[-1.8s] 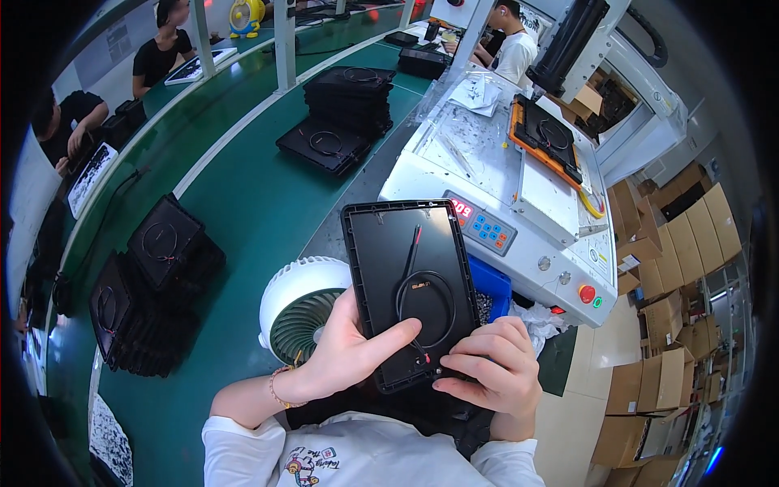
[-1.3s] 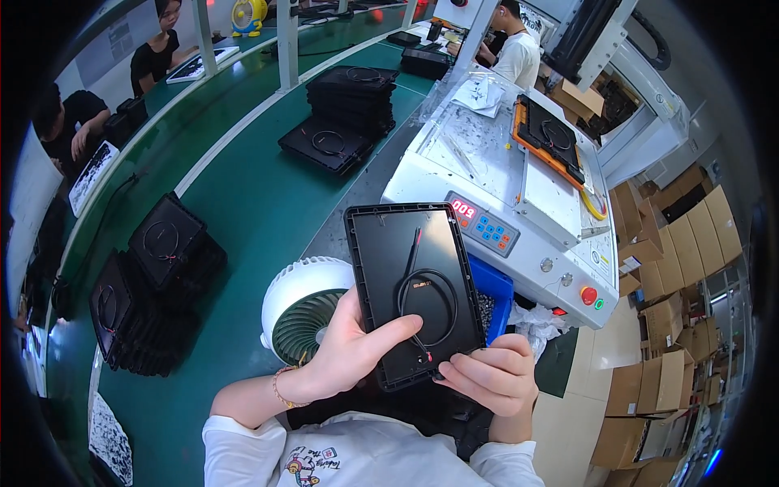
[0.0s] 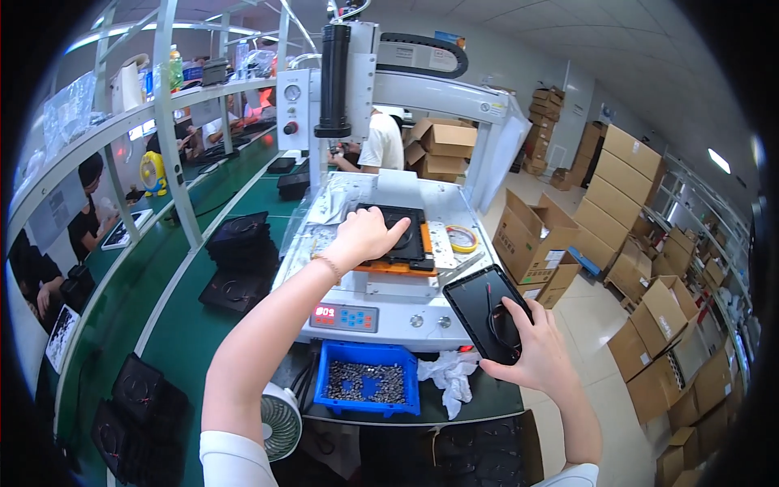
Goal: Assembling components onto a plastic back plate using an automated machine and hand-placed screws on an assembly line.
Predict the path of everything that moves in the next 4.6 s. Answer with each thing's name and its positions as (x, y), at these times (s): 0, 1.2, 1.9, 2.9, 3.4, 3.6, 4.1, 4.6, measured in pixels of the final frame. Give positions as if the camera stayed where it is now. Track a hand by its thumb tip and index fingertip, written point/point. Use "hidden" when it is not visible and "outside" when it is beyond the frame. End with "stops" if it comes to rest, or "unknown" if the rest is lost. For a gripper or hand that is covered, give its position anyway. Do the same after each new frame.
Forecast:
black plastic back plate with coiled cable: (491, 314) (388, 228) (368, 222) stops
black plastic back plate with coiled cable: (392, 234) (280, 229) (305, 302) (389, 379) (367, 421) (368, 422) (359, 415) (278, 371)
left hand: (409, 223)/(370, 221) (309, 236)/(249, 198) (320, 342)/(271, 258) (394, 427)/(363, 327) (323, 382)/(397, 395) (333, 393)/(404, 401) (332, 394)/(396, 400) (257, 375)/(317, 349)
right hand: (486, 365)/(509, 300) (362, 243)/(412, 216) (485, 302)/(505, 267) (454, 346)/(423, 338) (436, 361)/(407, 355) (406, 394)/(393, 385) (392, 397)/(390, 390) (444, 486)/(438, 475)

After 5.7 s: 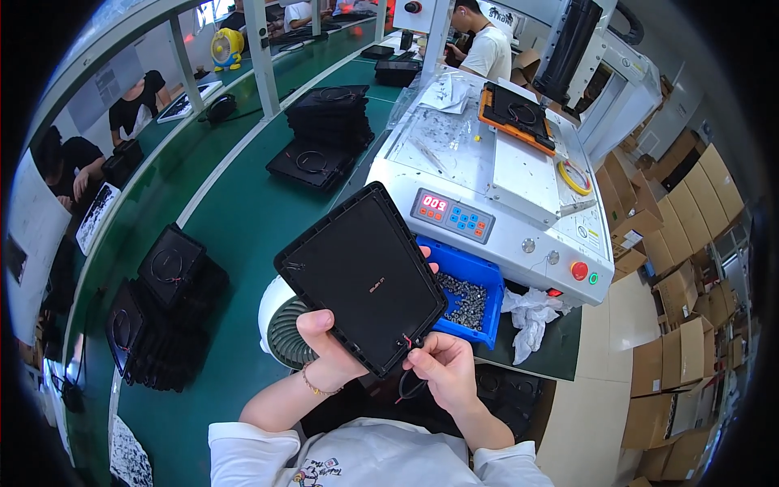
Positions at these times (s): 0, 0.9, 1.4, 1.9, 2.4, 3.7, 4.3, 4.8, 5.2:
black plastic back plate with coiled cable: (362, 278) (370, 283) (376, 288) (330, 303) (189, 469) hidden hidden hidden hidden
black plastic back plate with coiled cable: (309, 162) (309, 162) (309, 162) (309, 162) (309, 162) (307, 167) (275, 187) (271, 213) (318, 204)
left hand: (330, 309)/(396, 232) (328, 302)/(407, 241) (339, 309)/(411, 248) (244, 280)/(335, 248) outside/(164, 462) (304, 184)/(301, 197) (249, 204)/(256, 201) (237, 225)/(244, 221) (288, 228)/(285, 193)
right hand: (410, 354)/(413, 360) (410, 355)/(407, 348) (415, 356)/(412, 340) (528, 325)/(468, 315) (452, 302)/(449, 293) (449, 299)/(453, 293) (450, 295)/(451, 288) (449, 291)/(449, 284) (473, 282)/(470, 270)

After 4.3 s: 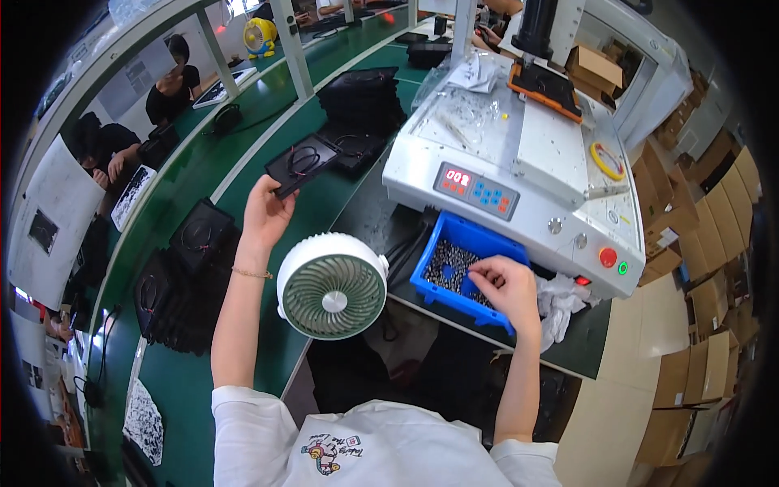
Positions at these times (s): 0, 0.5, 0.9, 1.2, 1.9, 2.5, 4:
black plastic back plate with coiled cable: (302, 163) (294, 185) (332, 174) (360, 190) (350, 196) (343, 195) (482, 130)
small metal screw: hidden hidden (488, 259) (489, 261) (398, 288) (406, 298) hidden
left hand: (278, 180)/(285, 177) (262, 197)/(270, 194) (305, 197)/(305, 165) (338, 215)/(332, 176) (360, 233)/(344, 190) (369, 233)/(353, 193) (466, 150)/(456, 145)
right hand: (473, 276)/(475, 268) (472, 271)/(472, 264) (494, 262)/(492, 250) (491, 264)/(487, 247) (406, 295)/(400, 276) (412, 305)/(408, 285) (485, 229)/(530, 124)

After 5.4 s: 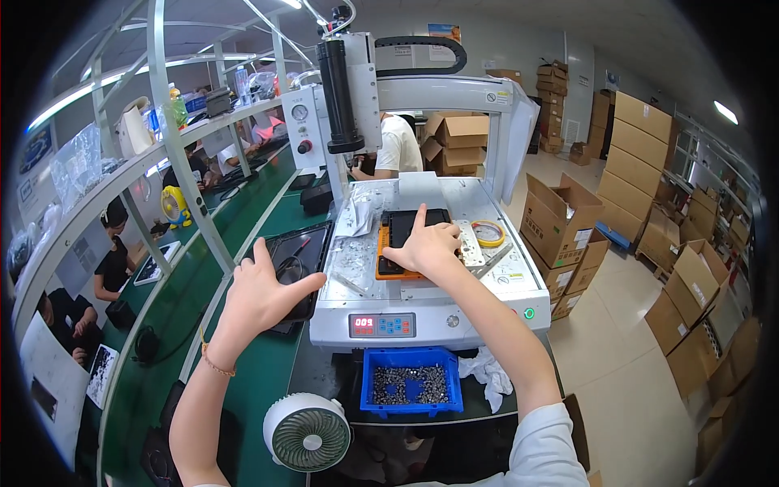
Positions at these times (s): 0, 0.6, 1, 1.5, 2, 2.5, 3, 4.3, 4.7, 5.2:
black plastic back plate with coiled cable: (296, 268) (335, 296) (343, 313) (383, 339) (396, 396) (389, 423) (338, 390) (288, 398) (292, 400) (297, 403)
black plastic back plate with coiled cable: (414, 235) (414, 235) (402, 221) stops
left hand: (323, 279)/(255, 242) (359, 319)/(295, 262) (361, 346)/(302, 281) (396, 384)/(339, 302) (390, 421)/(359, 350) (340, 394)/(422, 400) (312, 405)/(374, 375) (280, 434)/(299, 360) (277, 430)/(309, 362) (279, 433)/(315, 363)
right hand: (387, 254)/(429, 206) (395, 238)/(427, 205) (523, 325)/(531, 294) (512, 340)/(528, 309) (464, 357)/(436, 349) (442, 384)/(424, 368) (451, 450)/(455, 440) (367, 437)/(369, 434) (366, 438)/(359, 431) (366, 439)/(363, 431)

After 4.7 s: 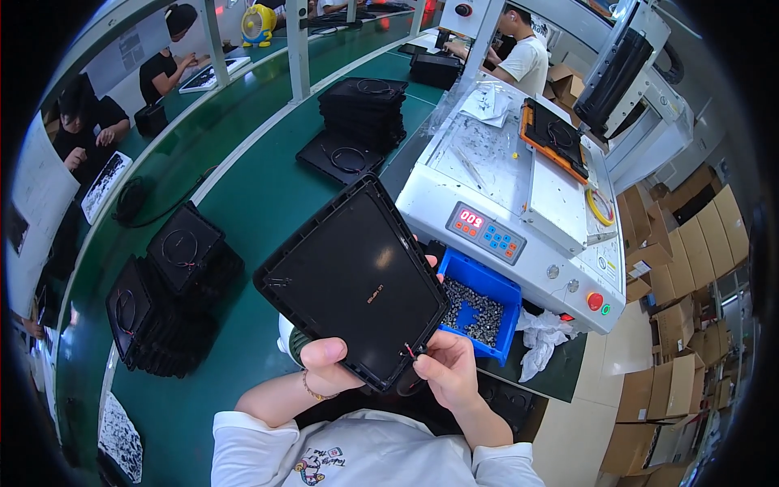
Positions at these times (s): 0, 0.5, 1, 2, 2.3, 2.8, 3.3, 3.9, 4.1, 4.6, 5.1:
black plastic back plate with coiled cable: (354, 282) (359, 289) (356, 288) (142, 427) (179, 450) (162, 466) hidden hidden hidden hidden hidden
black plastic back plate with coiled cable: (341, 158) (341, 158) (341, 158) (341, 158) (341, 158) (341, 158) (339, 156) (314, 156) (315, 182) (408, 261) (415, 271)
small metal screw: hidden hidden hidden hidden hidden hidden hidden hidden (486, 294) (469, 336) (437, 342)
left hand: (340, 338)/(397, 238) (349, 348)/(407, 243) (339, 343)/(404, 244) (110, 446)/(119, 416) (143, 467)/(158, 443) (136, 363)/(177, 357) (332, 172)/(334, 179) (300, 178)/(297, 164) (292, 193)/(294, 173) (407, 282)/(391, 237) (416, 289)/(402, 251)
right hand: (412, 361)/(406, 348) (412, 362)/(411, 350) (416, 359)/(411, 344) (531, 293)/(520, 294) (501, 293)/(495, 296) (473, 319)/(470, 307) (463, 329)/(467, 322) (479, 303)/(482, 299) (491, 297)/(493, 284) (467, 339)/(474, 332) (443, 352)/(443, 342)

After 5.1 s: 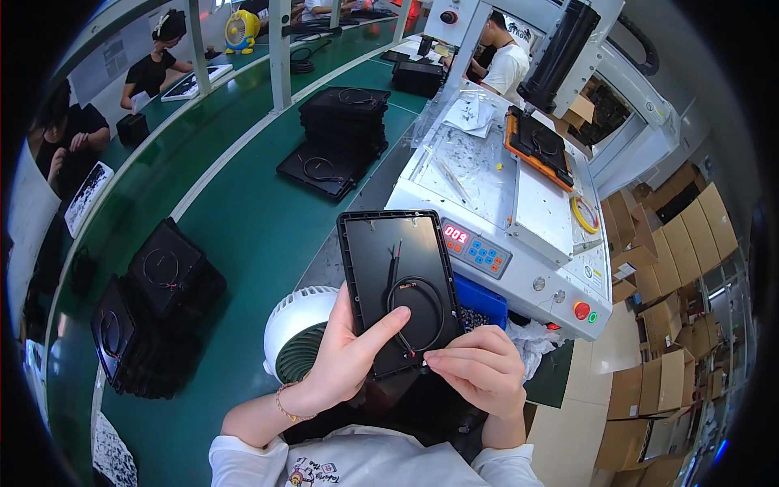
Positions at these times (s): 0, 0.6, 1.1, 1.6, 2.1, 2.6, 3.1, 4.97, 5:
black plastic back plate with coiled cable: (539, 145) (539, 145) (539, 145) (539, 145) (539, 145) (557, 180) (514, 121) (491, 280) (498, 290)
black plastic back plate with coiled cable: (400, 291) (399, 294) (401, 288) (508, 288) (622, 313) (622, 287) (565, 179) (569, 163) (569, 163)
left hand: (402, 310)/(387, 270) (403, 312)/(388, 273) (403, 311)/(387, 268) (462, 316)/(452, 278) (528, 167)/(502, 139) (564, 200)/(516, 129) (517, 144)/(437, 70) (434, 326)/(411, 190) (439, 336)/(421, 199)
right hand: (432, 370)/(431, 360) (427, 374)/(434, 361) (437, 358)/(473, 295) (477, 354)/(541, 247) (585, 351)/(637, 297) (593, 306)/(639, 269) (521, 178)/(577, 167) (551, 325)/(560, 297) (549, 322)/(550, 292)

